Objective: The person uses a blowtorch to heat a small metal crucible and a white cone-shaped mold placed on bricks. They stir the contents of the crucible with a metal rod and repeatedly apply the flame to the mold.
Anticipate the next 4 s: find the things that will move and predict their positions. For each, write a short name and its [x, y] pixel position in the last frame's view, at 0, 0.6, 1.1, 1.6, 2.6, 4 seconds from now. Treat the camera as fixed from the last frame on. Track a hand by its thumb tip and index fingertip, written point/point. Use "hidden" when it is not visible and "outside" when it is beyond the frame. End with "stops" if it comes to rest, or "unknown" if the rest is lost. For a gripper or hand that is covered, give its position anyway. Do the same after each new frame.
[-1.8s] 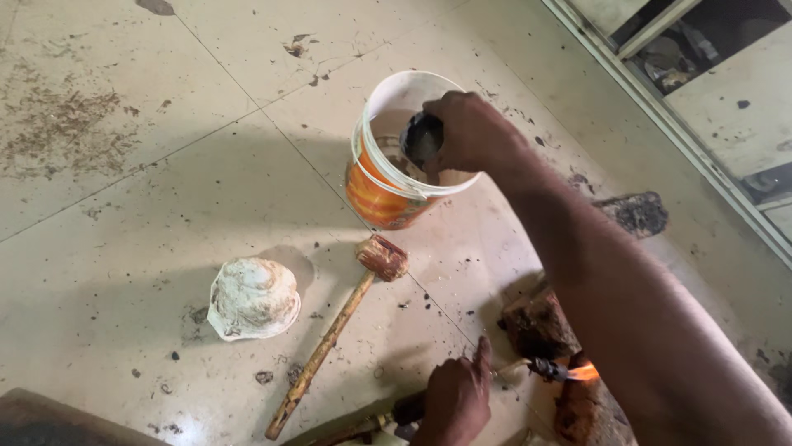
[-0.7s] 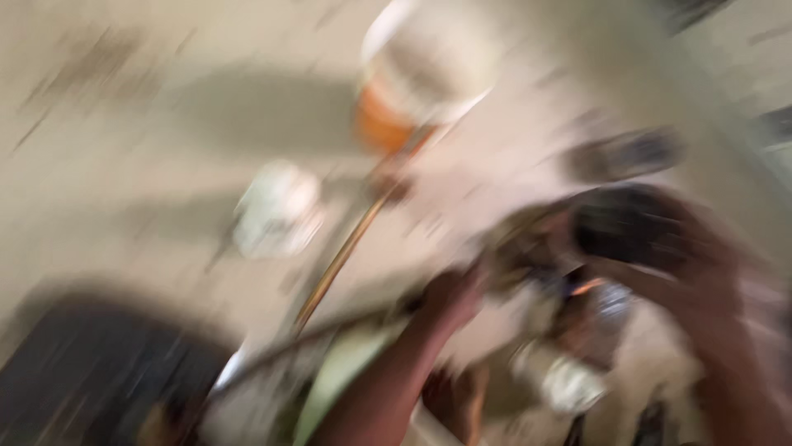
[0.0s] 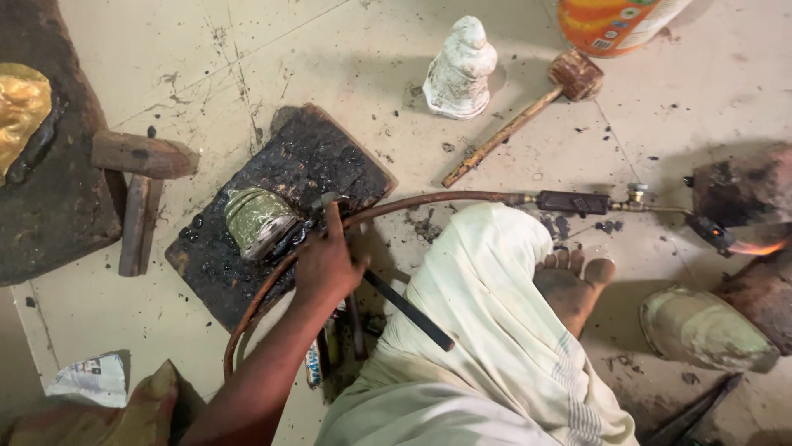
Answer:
gas blowtorch with dark handle: [606, 204] [606, 204] [606, 204] [606, 204] [707, 333] [636, 303]
long metal tongs: [699, 411] [699, 411] [699, 411] [699, 411] [691, 403] outside
flat black metal bar: [398, 301] [370, 356] hidden hidden hidden hidden
left hand: [362, 251]/[326, 199] [366, 285]/[321, 243] unknown
right hand: [610, 262]/[578, 267] [595, 257]/[571, 256] outside [785, 416]/outside [688, 436]/[711, 432] outside

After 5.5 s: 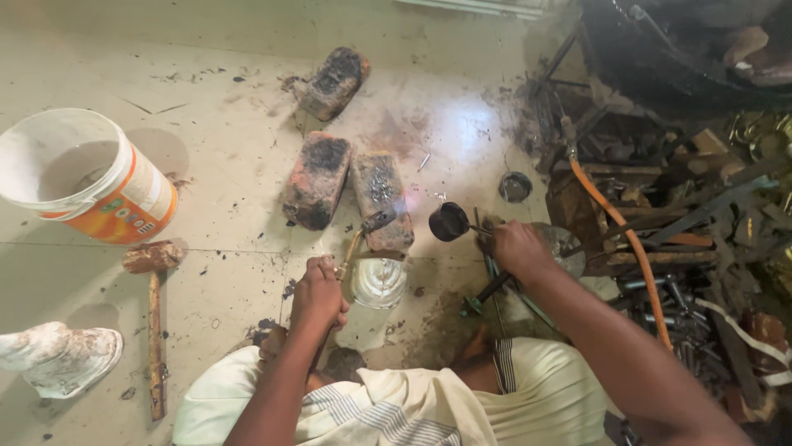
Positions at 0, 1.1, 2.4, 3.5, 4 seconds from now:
small black metal crucible: [448, 222] [404, 160] [388, 181] [385, 197] [377, 189]
gas blowtorch with dark handle: [330, 297] [288, 332] [294, 321] stops
long metal tongs: [484, 230] [467, 169] [440, 186] [432, 197] [428, 193]
left hand: [325, 256]/[331, 265] [267, 283]/[293, 296] [283, 277]/[298, 290] [283, 278]/[298, 293] [274, 279]/[296, 293]
right hand: [499, 236]/[500, 242] [511, 189]/[498, 159] [472, 209]/[465, 181] [436, 210]/[457, 213] [434, 209]/[456, 209]

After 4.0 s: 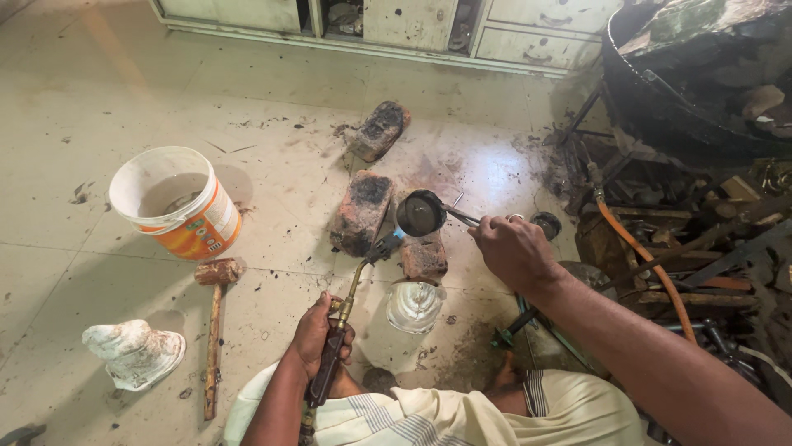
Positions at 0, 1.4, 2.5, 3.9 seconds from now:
small black metal crucible: [421, 213] [436, 203] [437, 201] [419, 207]
long metal tongs: [465, 218] [478, 211] [481, 210] [463, 211]
right hand: [471, 232]/[490, 233] [483, 228]/[492, 192] [486, 225]/[493, 185] [478, 221]/[482, 214]

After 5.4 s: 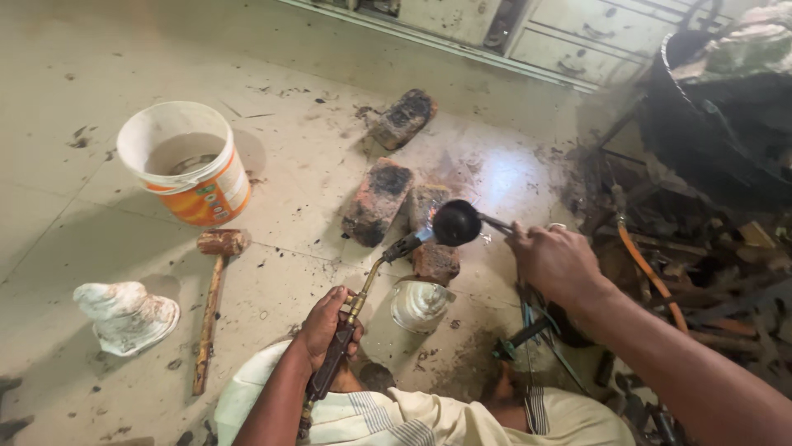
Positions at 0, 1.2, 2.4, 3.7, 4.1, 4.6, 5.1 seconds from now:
small black metal crucible: [455, 223] [453, 218] [451, 221] [483, 281] [477, 283] [469, 282] [469, 282]
gas blowtorch with dark handle: [345, 326] [346, 326] [348, 327] [303, 259] [319, 253] [316, 258] [314, 245]
long metal tongs: [497, 224] [497, 221] [495, 227] [514, 282] [508, 279] [526, 272] [329, 136]
left hand: [344, 287]/[355, 297] [343, 287]/[354, 297] [344, 287]/[356, 299] [307, 219]/[317, 231] [325, 217]/[330, 227] [321, 232]/[323, 229] [290, 230]/[291, 223]
right hand: [512, 241]/[510, 221] [511, 243]/[514, 219] [510, 247]/[518, 218] [534, 302]/[532, 291] [527, 298]/[524, 282] [555, 297]/[546, 286] [364, 152]/[376, 155]

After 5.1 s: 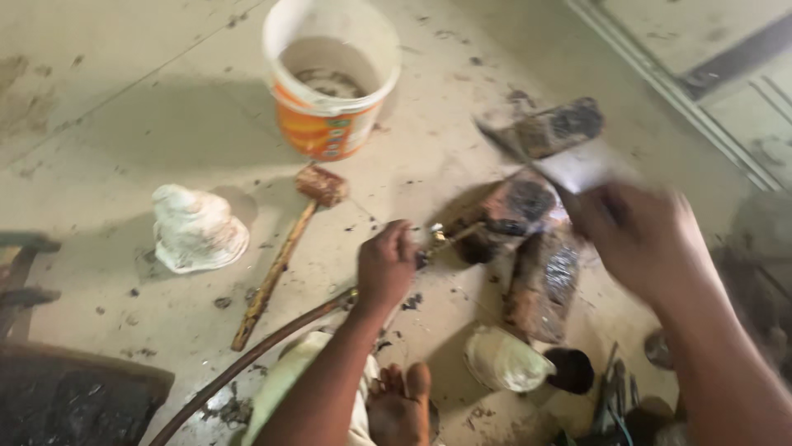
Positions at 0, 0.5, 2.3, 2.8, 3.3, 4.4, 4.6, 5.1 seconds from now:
gas blowtorch with dark handle: [418, 259] [416, 251] [411, 253] [390, 266] stops
long metal tongs: [532, 161] [339, 73] hidden outside [458, 428] stops
thin metal stirring rod: hidden hidden hidden hidden hidden outside outside [581, 413]
left hand: [406, 236]/[408, 226] [430, 221]/[430, 224] [403, 219]/[403, 219] [395, 269]/[400, 265] [466, 364]/[483, 334] [474, 372]/[484, 360] [471, 369]/[481, 357] [474, 366]/[477, 358]
right hand: [577, 212]/[582, 216] [341, 85]/[347, 80] [527, 90]/[531, 82] outside outside outside outside [587, 432]/[585, 433]

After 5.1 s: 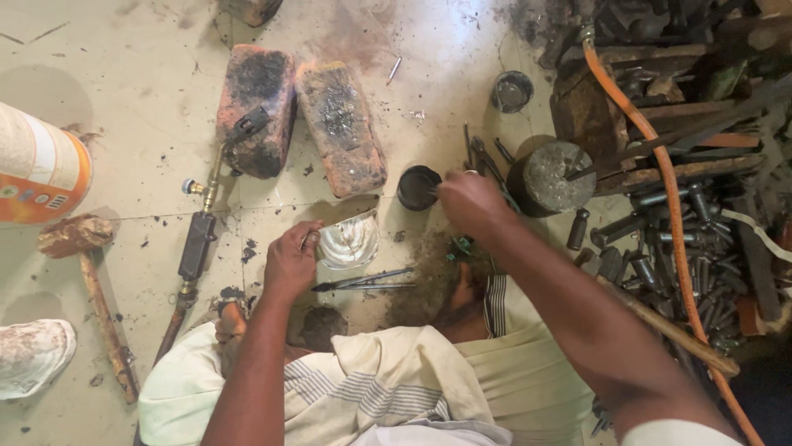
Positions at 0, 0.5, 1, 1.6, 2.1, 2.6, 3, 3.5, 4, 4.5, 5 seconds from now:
thin metal stirring rod: [437, 192] [431, 186] [427, 186] [417, 188] [429, 196] [441, 212] [431, 207] [433, 211] [440, 208] [448, 220] [460, 220]
right hand: [449, 202]/[451, 204] [455, 181]/[450, 186] [442, 191]/[443, 193] [430, 188]/[435, 199] [440, 204]/[445, 210] [463, 213]/[453, 215] [448, 211]/[447, 214] [448, 218]/[451, 222] [459, 210]/[452, 199] [465, 219]/[462, 217] [476, 220]/[469, 213]

